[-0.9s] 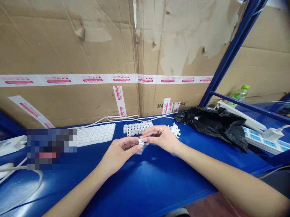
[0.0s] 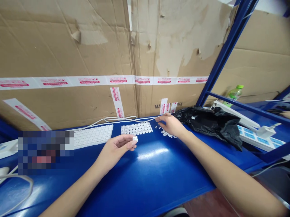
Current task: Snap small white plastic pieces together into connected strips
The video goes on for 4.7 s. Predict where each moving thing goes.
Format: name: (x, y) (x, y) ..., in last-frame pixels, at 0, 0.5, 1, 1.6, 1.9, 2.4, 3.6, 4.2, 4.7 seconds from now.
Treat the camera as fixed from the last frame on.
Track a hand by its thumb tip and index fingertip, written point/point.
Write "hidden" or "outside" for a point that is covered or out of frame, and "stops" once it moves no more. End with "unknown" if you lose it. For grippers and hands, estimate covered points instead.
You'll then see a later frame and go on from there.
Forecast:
small white plastic block: (135, 139) (135, 139) (134, 140) (135, 143) (135, 143) (138, 148) (121, 149) hidden hidden
small white plastic block: hidden hidden hidden hidden hidden hidden hidden (127, 141) (142, 158)
left hand: (136, 141)/(135, 139) (136, 142)/(135, 139) (138, 145)/(135, 138) (141, 147)/(136, 141) (139, 147)/(136, 143) (138, 151)/(143, 143) (124, 149)/(130, 143) (128, 147)/(131, 146) (139, 161)/(144, 165)
right hand: (160, 123)/(155, 122) (160, 127)/(154, 128) (143, 139)/(142, 135) (138, 143)/(140, 139) (137, 145)/(140, 137) (138, 153)/(139, 143) (141, 139)/(141, 141) (161, 120)/(159, 121) (162, 129)/(161, 130)

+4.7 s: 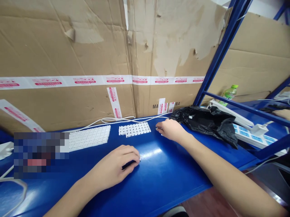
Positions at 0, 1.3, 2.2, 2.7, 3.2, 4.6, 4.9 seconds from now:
small white plastic block: (140, 159) (133, 144) (132, 143) (133, 145) (134, 146) (129, 138) (128, 138)
left hand: (136, 162)/(142, 165) (135, 148)/(135, 142) (135, 147)/(133, 143) (137, 149)/(135, 145) (138, 150)/(135, 143) (132, 140)/(132, 135) (128, 136)/(127, 134)
right hand: (159, 129)/(159, 130) (140, 144)/(138, 139) (140, 143)/(143, 137) (139, 146)/(142, 140) (139, 144)/(137, 144) (140, 149)/(131, 139) (133, 171)/(125, 172)

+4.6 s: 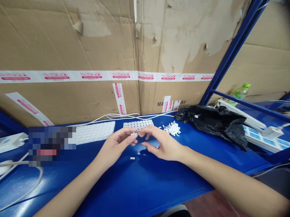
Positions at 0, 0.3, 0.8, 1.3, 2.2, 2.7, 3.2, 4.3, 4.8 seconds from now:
small white plastic block: (135, 134) (133, 134) (131, 134) (134, 136) (137, 141) (138, 142) (140, 148) stops
tiny white plastic insert: (132, 158) (130, 159) (136, 151) (141, 144) (139, 142) hidden hidden hidden hidden
left hand: (137, 136)/(137, 132) (133, 132)/(132, 131) (135, 137)/(134, 131) (136, 139)/(135, 134) (139, 144)/(139, 138) (139, 146)/(140, 140) (138, 148)/(142, 142) (61, 129)/(66, 126) (52, 136)/(62, 132)
right hand: (145, 145)/(137, 135) (137, 167)/(130, 167) (140, 157)/(135, 163) (139, 146)/(140, 141) (141, 142)/(143, 138) (140, 144)/(142, 138) (138, 151)/(141, 142) (138, 148)/(137, 146) (138, 149)/(136, 146)

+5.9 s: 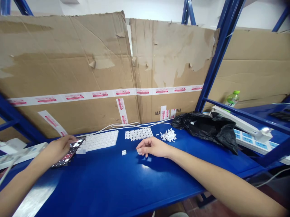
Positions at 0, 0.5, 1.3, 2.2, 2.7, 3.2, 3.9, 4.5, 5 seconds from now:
small white plastic block: (124, 153) (124, 153) (124, 153) (132, 154) (134, 153) (125, 152) (123, 153) stops
small white plastic block: (139, 151) (139, 151) (142, 146) (141, 150) (138, 152) (130, 151) (127, 153) stops
right hand: (137, 152)/(137, 151) (137, 152)/(136, 151) (140, 147)/(140, 146) (140, 154)/(136, 150) (140, 155)/(137, 151) (140, 147)/(137, 143) (138, 150)/(134, 149) (138, 152)/(136, 151) (139, 154)/(136, 154)

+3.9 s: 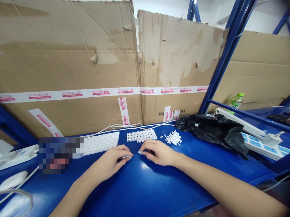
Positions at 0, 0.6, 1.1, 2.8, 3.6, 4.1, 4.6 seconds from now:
small white plastic block: (140, 153) (140, 155) (142, 155) (134, 149) (141, 165) stops
left hand: (128, 157)/(135, 157) (137, 158)/(139, 149) (137, 160)/(141, 153) (135, 151)/(136, 148) unknown
right hand: (143, 154)/(138, 153) (143, 156)/(140, 156) (144, 159)/(140, 159) (164, 137)/(160, 139) stops

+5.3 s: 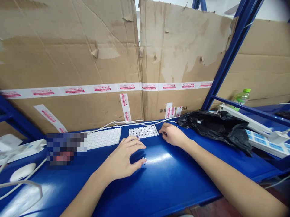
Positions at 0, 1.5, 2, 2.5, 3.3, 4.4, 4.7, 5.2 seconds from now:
small white plastic block: (145, 160) (144, 146) (141, 143) (143, 145) (143, 140) (146, 144) stops
left hand: (145, 160)/(148, 151) (145, 148)/(148, 144) (143, 145)/(144, 140) (145, 145)/(146, 144) (146, 145)/(145, 139) (147, 147)/(146, 141) stops
right hand: (164, 134)/(159, 133) (146, 146)/(146, 146) (158, 127)/(159, 128) (168, 132)/(165, 135) (151, 139)/(148, 138) (149, 146)/(149, 140) stops

